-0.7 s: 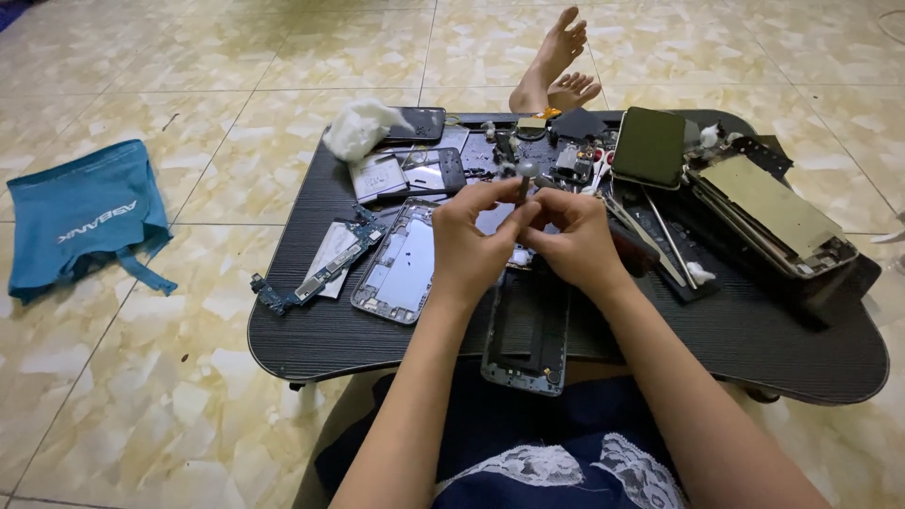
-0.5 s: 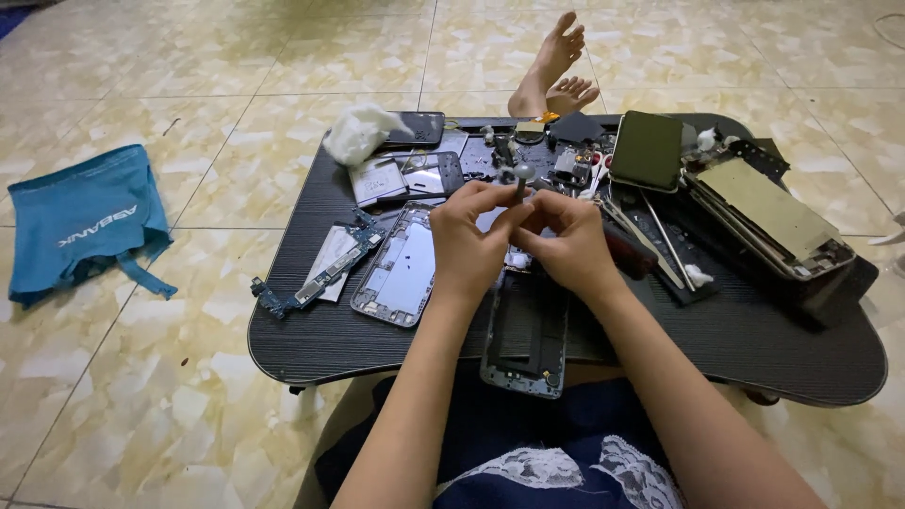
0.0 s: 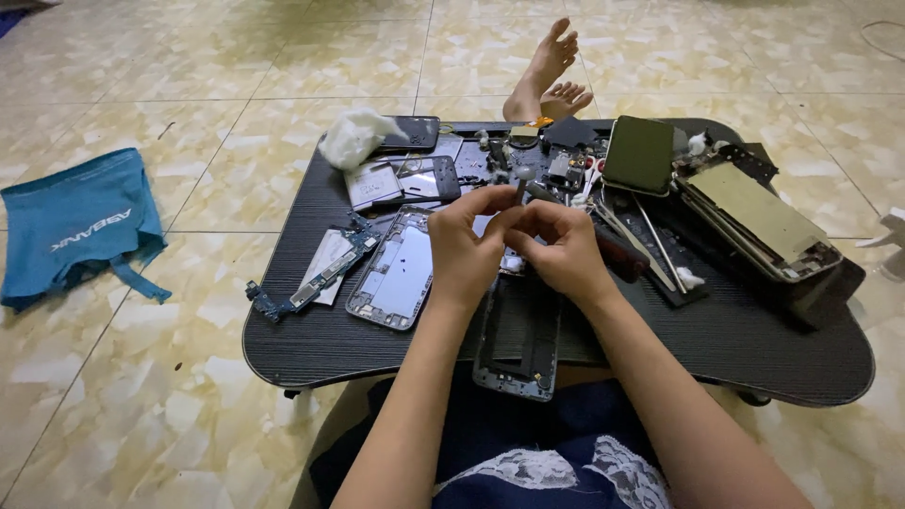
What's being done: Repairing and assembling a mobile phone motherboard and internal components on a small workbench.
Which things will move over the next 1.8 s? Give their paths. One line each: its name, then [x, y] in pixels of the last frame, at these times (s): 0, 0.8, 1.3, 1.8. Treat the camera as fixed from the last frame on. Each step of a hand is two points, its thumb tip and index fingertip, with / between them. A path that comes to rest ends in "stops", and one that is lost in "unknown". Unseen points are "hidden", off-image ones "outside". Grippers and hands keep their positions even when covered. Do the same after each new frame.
black phone chassis frame: [519, 331] [519, 331] [476, 311] [485, 316]
left hand: [519, 206]/[519, 192] [519, 206]/[523, 193] [521, 208]/[519, 189] [528, 318]/[472, 262]

